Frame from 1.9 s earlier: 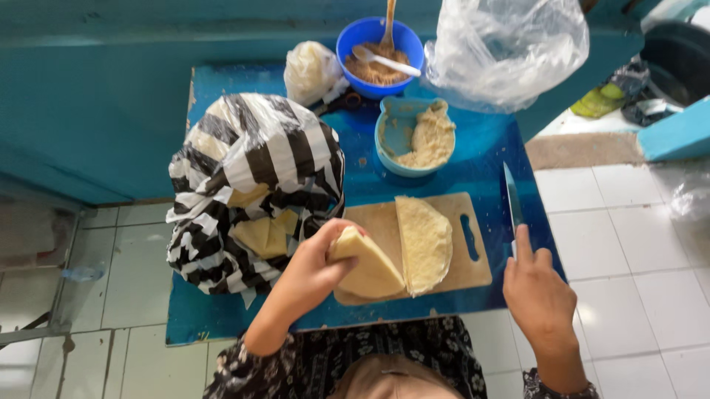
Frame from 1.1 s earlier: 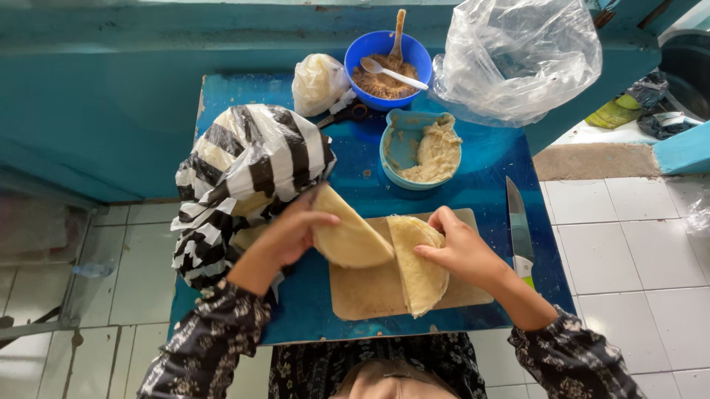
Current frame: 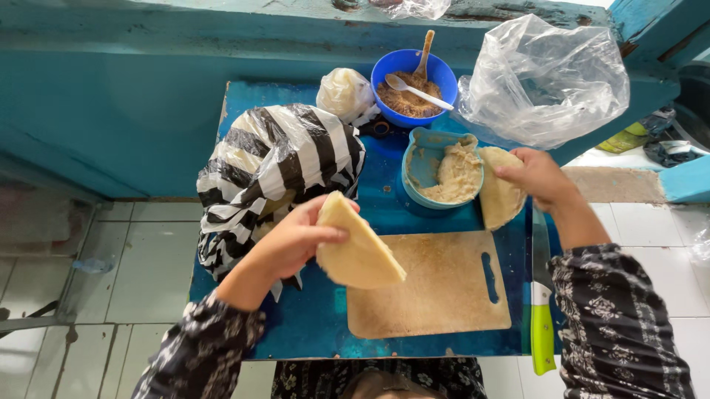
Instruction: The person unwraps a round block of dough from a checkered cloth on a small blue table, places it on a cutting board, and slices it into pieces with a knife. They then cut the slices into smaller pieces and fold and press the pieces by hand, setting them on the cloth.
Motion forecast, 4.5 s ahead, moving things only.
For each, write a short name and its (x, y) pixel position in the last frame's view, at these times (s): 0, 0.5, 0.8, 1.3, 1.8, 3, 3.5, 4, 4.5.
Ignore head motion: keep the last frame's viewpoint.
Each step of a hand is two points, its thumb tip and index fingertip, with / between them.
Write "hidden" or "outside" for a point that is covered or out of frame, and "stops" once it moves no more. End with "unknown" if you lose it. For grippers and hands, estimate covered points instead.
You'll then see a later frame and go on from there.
black and orange scissors: (375, 127) (375, 127) (375, 127) (384, 152) (393, 176) (489, 267) (440, 379) (501, 377) (517, 222)
stack of dough wrappers: (357, 248) (316, 232) (314, 227) (309, 236) (307, 283) (411, 291) (384, 291) (384, 288) (419, 288)
left hand: (345, 238)/(357, 211) (306, 221)/(320, 185) (304, 213)/(320, 183) (311, 237)/(327, 210) (324, 278)/(341, 229) (402, 294)/(399, 270) (378, 287)/(378, 273) (380, 287)/(373, 268) (416, 290)/(405, 265)
right hand: (499, 169)/(497, 164) (505, 174)/(520, 169) (407, 152)/(401, 151) (390, 152)/(386, 137) (432, 191)/(432, 184) (433, 275)/(448, 256) outside/(431, 383) (479, 388)/(481, 352) (497, 227)/(521, 227)

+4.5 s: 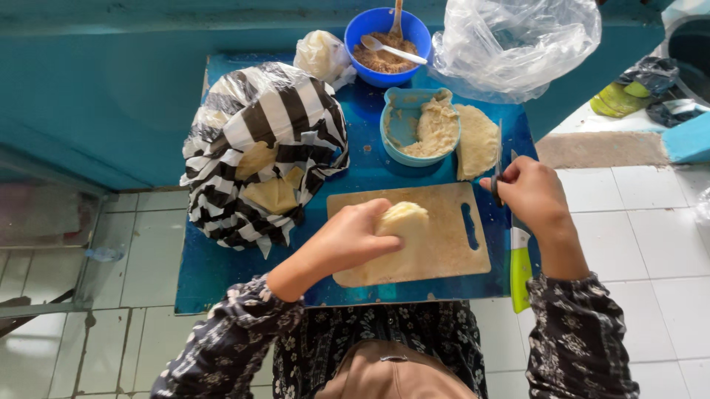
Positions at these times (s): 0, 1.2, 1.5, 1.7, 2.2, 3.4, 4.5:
green-handled kitchen knife: (519, 238) (562, 276) (414, 254) (404, 244) (397, 245) (398, 252) (402, 255)
black and orange scissors: (498, 172) (490, 157) stops
stack of dough wrappers: (397, 235) (385, 227) stops
left hand: (400, 243)/(391, 223) (365, 242)/(351, 216) (364, 246)/(350, 228) (360, 248)/(349, 232) (359, 250)/(351, 233) (427, 167)/(416, 120) (400, 219)/(390, 169)
right hand: (485, 185)/(509, 184) (552, 284)/(568, 273) (433, 285)/(441, 264) (417, 274)/(428, 262) (409, 272)/(425, 268) (412, 289)/(422, 280) (410, 275)/(420, 266)

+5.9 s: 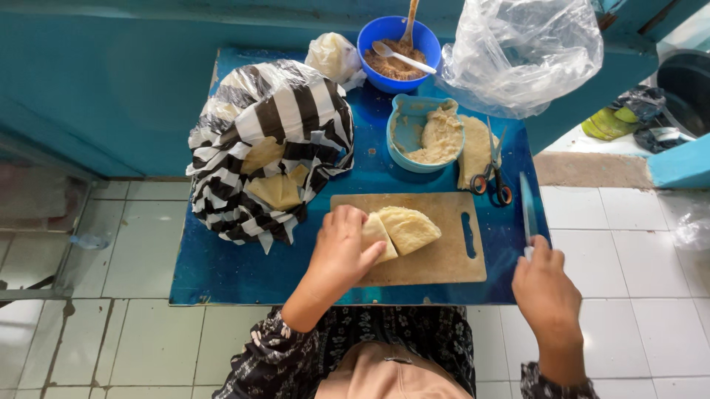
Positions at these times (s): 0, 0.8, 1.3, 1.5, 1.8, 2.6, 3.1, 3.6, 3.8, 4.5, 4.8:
green-handled kitchen knife: (530, 235) (518, 228) (518, 228) (518, 228) (518, 228) (518, 228) (518, 228) (518, 228) (518, 228) (518, 228) (529, 238)
stack of dough wrappers: (376, 237) (304, 187) (282, 188) (282, 188) (282, 188) (282, 188) (282, 188) (282, 188) hidden hidden hidden
half-round stack of dough wrappers: (477, 151) (477, 151) (477, 151) (477, 151) (477, 151) (478, 143) (490, 148) (498, 149) (503, 159) (423, 247) (414, 249)
quarter-round stack of dough wrappers: (409, 228) (397, 232) (396, 236) (386, 247) (355, 222) (293, 179) (286, 178) stops
left hand: (383, 245)/(366, 220) (313, 194)/(304, 160) (361, 221)/(357, 201) (366, 228)/(365, 204) (329, 223)/(334, 205) (289, 173)/(256, 126) (421, 204)/(429, 194) (469, 191)/(474, 182) (459, 162)/(476, 182) (406, 241)/(406, 204) (393, 246)/(386, 214)
right hand: (524, 261)/(539, 244) (399, 254)/(400, 212) (402, 255)/(400, 216) (394, 268)/(386, 225) (363, 240)/(357, 198) (467, 182)/(486, 160) (503, 161)/(507, 157) (520, 150)/(518, 147) (521, 176)/(516, 163) (508, 261)/(537, 236) (525, 274)/(539, 251)

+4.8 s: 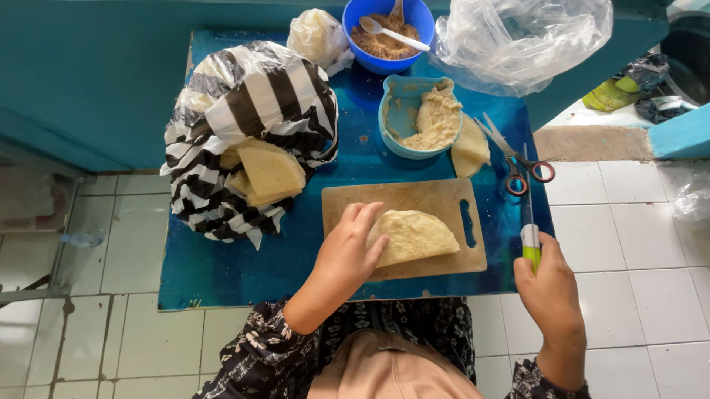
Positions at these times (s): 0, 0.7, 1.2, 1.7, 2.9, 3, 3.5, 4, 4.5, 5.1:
green-handled kitchen knife: (529, 222) (541, 288) (417, 255) (414, 252) (427, 269) (428, 273) (426, 280) (422, 261) (450, 223) (413, 211)
half-round stack of dough wrappers: (414, 237) (414, 237) (414, 237) (414, 237) (414, 237) (414, 237) (414, 237) (414, 237) (398, 238) (285, 151)
left hand: (388, 235)/(381, 203) (384, 240)/(380, 226) (382, 242)/(378, 228) (384, 243)/(381, 229) (477, 188)/(492, 141) (477, 192)/(491, 145) (481, 201)/(497, 155) (417, 205)/(405, 158) (405, 254)/(393, 219) (297, 156)/(276, 108)
right hand: (525, 256)/(539, 232) (535, 349)/(555, 303) (423, 310)/(432, 260) (425, 312)/(430, 258) (434, 311)/(452, 305) (437, 317)/(454, 308) (434, 327)/(450, 318) (427, 294)/(442, 289) (448, 254)/(463, 244) (439, 235)/(447, 226)

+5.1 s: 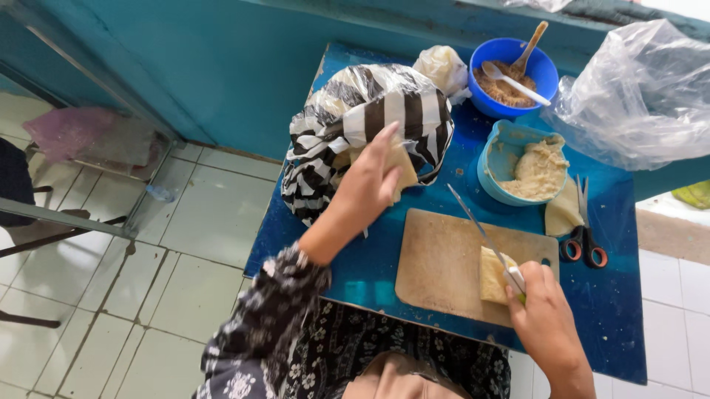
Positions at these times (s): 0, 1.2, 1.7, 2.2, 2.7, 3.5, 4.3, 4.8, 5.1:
green-handled kitchen knife: (497, 255) (611, 273) (609, 283) (609, 283) (609, 283) (609, 283) (630, 313) (483, 297) (484, 301)
thin dough wrapper sheet: (564, 209) (564, 209) (564, 209) (588, 218) (557, 269) (519, 271) (505, 269) stops
left hand: (396, 174)/(393, 127) (401, 154)/(406, 144) (425, 193)/(422, 169) (472, 245)/(475, 231) (530, 263)/(526, 245) (461, 249)/(456, 241) (416, 296)/(421, 268) (442, 239)/(456, 216) (504, 209)/(522, 188)
right hand: (507, 286)/(519, 279) (588, 310)/(615, 306) (532, 219)/(555, 213) (602, 213)/(597, 214) (552, 252)/(540, 249) (496, 270)/(499, 261) (601, 339)/(643, 326) (476, 344)/(498, 313) (477, 340)/(498, 314)

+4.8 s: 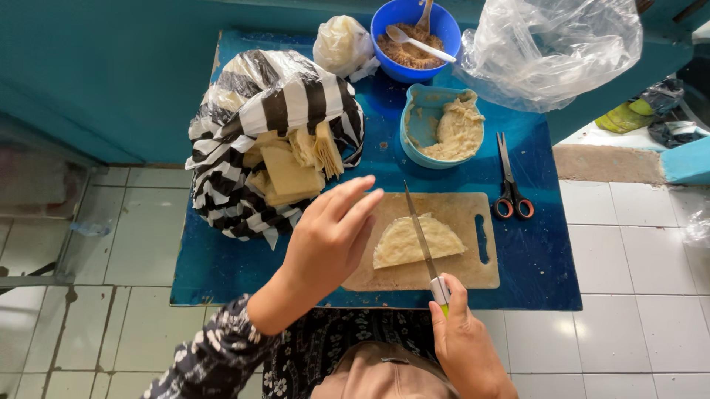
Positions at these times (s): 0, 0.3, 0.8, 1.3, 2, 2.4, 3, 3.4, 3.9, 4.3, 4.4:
green-handled kitchen knife: (430, 264) (432, 268) (432, 268) (434, 269) (424, 244) (463, 264) (543, 231) (540, 223) (534, 227) stops
thin dough wrapper sheet: (417, 242) (417, 242) (417, 242) (417, 242) (417, 242) (417, 242) (417, 242) (431, 235) (379, 238) (299, 195) (296, 201)
left hand: (371, 219)/(378, 192) (425, 175)/(436, 150) (470, 164)/(468, 117) (475, 173)/(476, 126) (409, 242)/(396, 218) (410, 240)/(413, 226) (350, 125)/(353, 112) (433, 238)/(429, 212) (401, 254)/(399, 232) (330, 227)/(343, 213) (330, 232)/(340, 217)
right hand: (434, 309)/(449, 275) (433, 306)/(448, 275) (438, 305)/(452, 300) (435, 302)/(452, 301) (431, 283)/(446, 280) (475, 298)/(484, 285) (530, 271)/(555, 251) (523, 251)/(557, 235) (418, 252)/(415, 237) (386, 234)/(374, 218) (393, 233)/(383, 218)

